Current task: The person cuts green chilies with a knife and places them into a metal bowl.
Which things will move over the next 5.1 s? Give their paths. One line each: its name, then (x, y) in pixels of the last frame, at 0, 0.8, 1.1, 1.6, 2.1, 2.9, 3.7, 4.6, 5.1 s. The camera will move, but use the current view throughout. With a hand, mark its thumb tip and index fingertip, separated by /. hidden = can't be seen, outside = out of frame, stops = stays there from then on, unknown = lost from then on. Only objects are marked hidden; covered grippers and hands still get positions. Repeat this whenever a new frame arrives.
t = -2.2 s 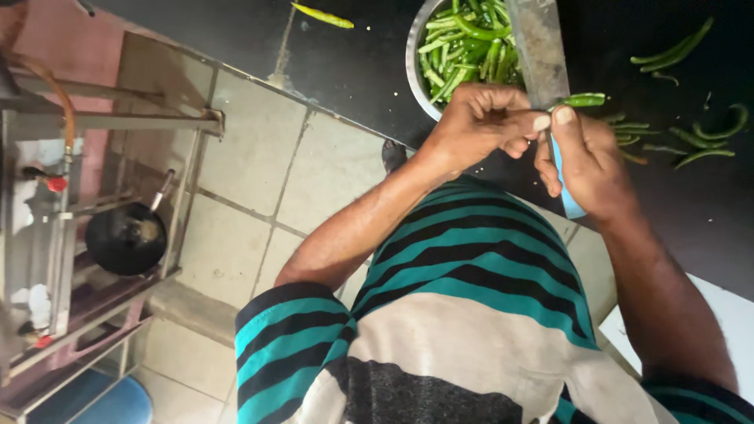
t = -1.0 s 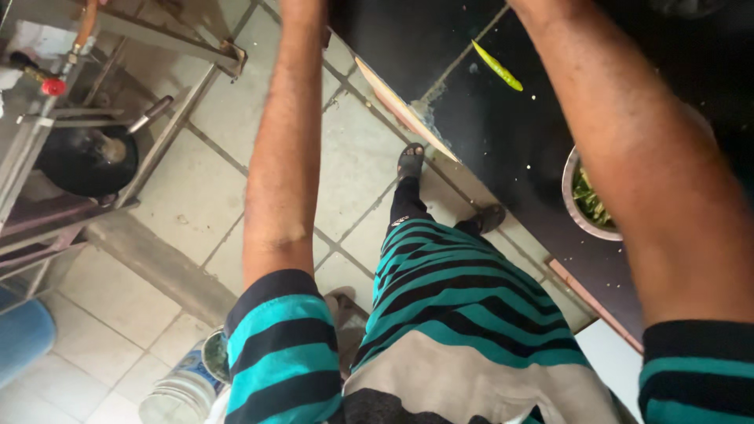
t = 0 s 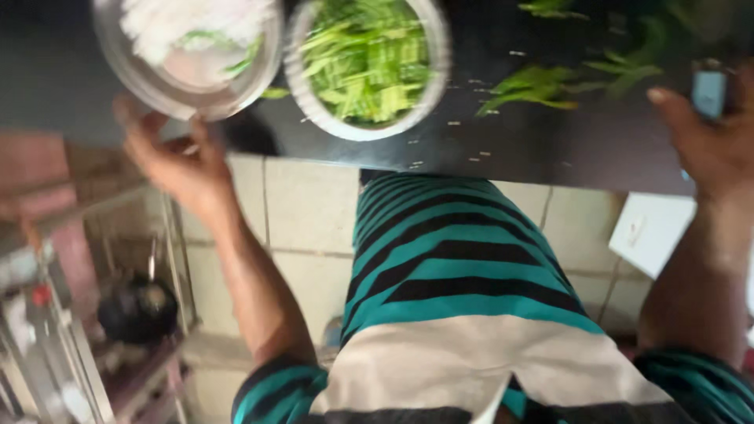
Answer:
large knife with blue handle: (707, 59) (692, 37) (687, 9) (547, 32) (497, 38) (496, 28) (467, 19) (499, 9) (477, 13)
steel plate of chopped onions: (188, 35) (296, 47) stops
thick green chili: (544, 6) (559, 37) (564, 47) (414, 85) (478, 76) (521, 89) (524, 90) (547, 78) (538, 77)
left hand: (191, 121)/(116, 102) (499, 9)/outside (542, 54)/(548, 30) (383, 67)/(391, 44) (451, 74)/(463, 51) (493, 83)/(498, 78) (492, 97)/(495, 85) (490, 92)/(493, 75) (495, 79)/(494, 75)
right hand: (661, 95)/(689, 94) (662, 107)/(678, 106) (660, 76)/(678, 80) (600, 112)/(622, 102) (534, 90)/(521, 112) (528, 91)/(518, 117) (517, 97)/(516, 114) (525, 79)/(526, 125) (513, 78)/(513, 112)

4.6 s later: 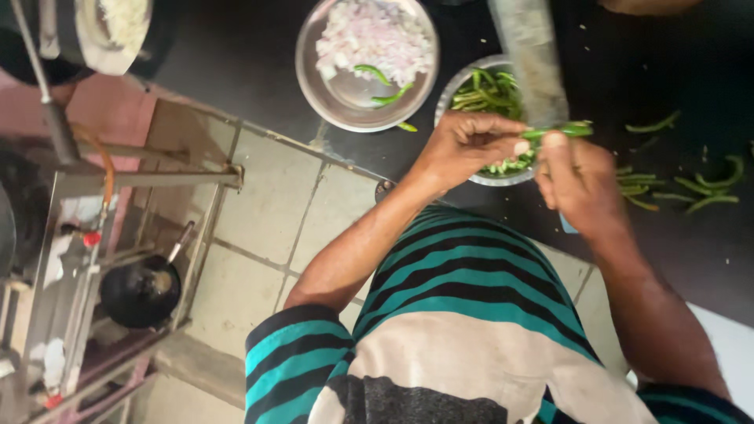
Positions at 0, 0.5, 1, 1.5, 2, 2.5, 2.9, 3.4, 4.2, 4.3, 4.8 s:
large knife with blue handle: (538, 82) (521, 82) (540, 120) (652, 129) (515, 69) (440, 54) (463, 108) (573, 156) (739, 228) (747, 245) (742, 219)
thick green chili: (558, 132) (549, 132) (558, 147) (519, 96) (457, 76) (383, 61) (394, 79) (378, 82) (441, 116) stops
thin curved green chili: (654, 125) (654, 125) (654, 125) (654, 125) (654, 125) (654, 125) (654, 125) (654, 125) (654, 125) (654, 125) (656, 160)
left hand: (517, 145)/(523, 134) (524, 136)/(524, 135) (527, 150)/(538, 146) (498, 108)/(505, 99) (455, 98)/(458, 89) (401, 71)/(405, 64) (415, 78)/(413, 69) (387, 83)/(373, 77) (602, 168)/(625, 151) (628, 154)/(655, 137) (633, 155)/(654, 146)
right hand: (547, 140)/(540, 180) (537, 137)/(532, 167) (607, 116)/(534, 191) (700, 149)/(617, 222) (533, 82)/(510, 126) (423, 54)/(440, 84) (414, 60)/(434, 86) unknown

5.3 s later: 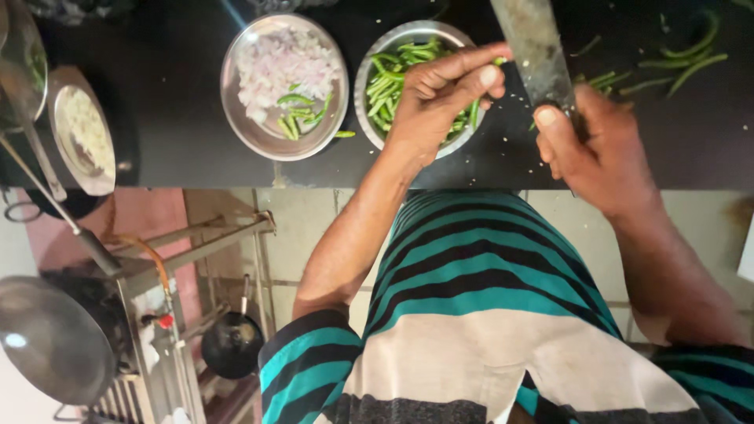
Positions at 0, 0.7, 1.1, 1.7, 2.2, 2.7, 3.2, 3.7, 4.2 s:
large knife with blue handle: (540, 59) (470, 42) (441, 37) (481, 16) (451, 28) (434, 22) (447, 21) (427, 28) (447, 26)
thin curved green chili: (485, 85) (468, 117) (464, 123) (451, 102) (450, 102) (455, 125) (451, 108) (455, 130) (451, 111)
left hand: (493, 74)/(507, 52) (485, 103)/(483, 100) (478, 114)/(475, 109) (454, 91)/(463, 69) (453, 86)/(435, 36) (465, 100)/(420, 31) (453, 98)/(416, 24) (461, 105)/(415, 29) (454, 100)/(405, 18)
right hand: (544, 110)/(543, 120) (517, 124)/(520, 123) (503, 116)/(508, 128) (516, 105)/(515, 129) (498, 113)/(501, 129) (487, 107)/(495, 125) (496, 106)/(495, 121) (486, 111)/(492, 126) (490, 106)/(494, 124)

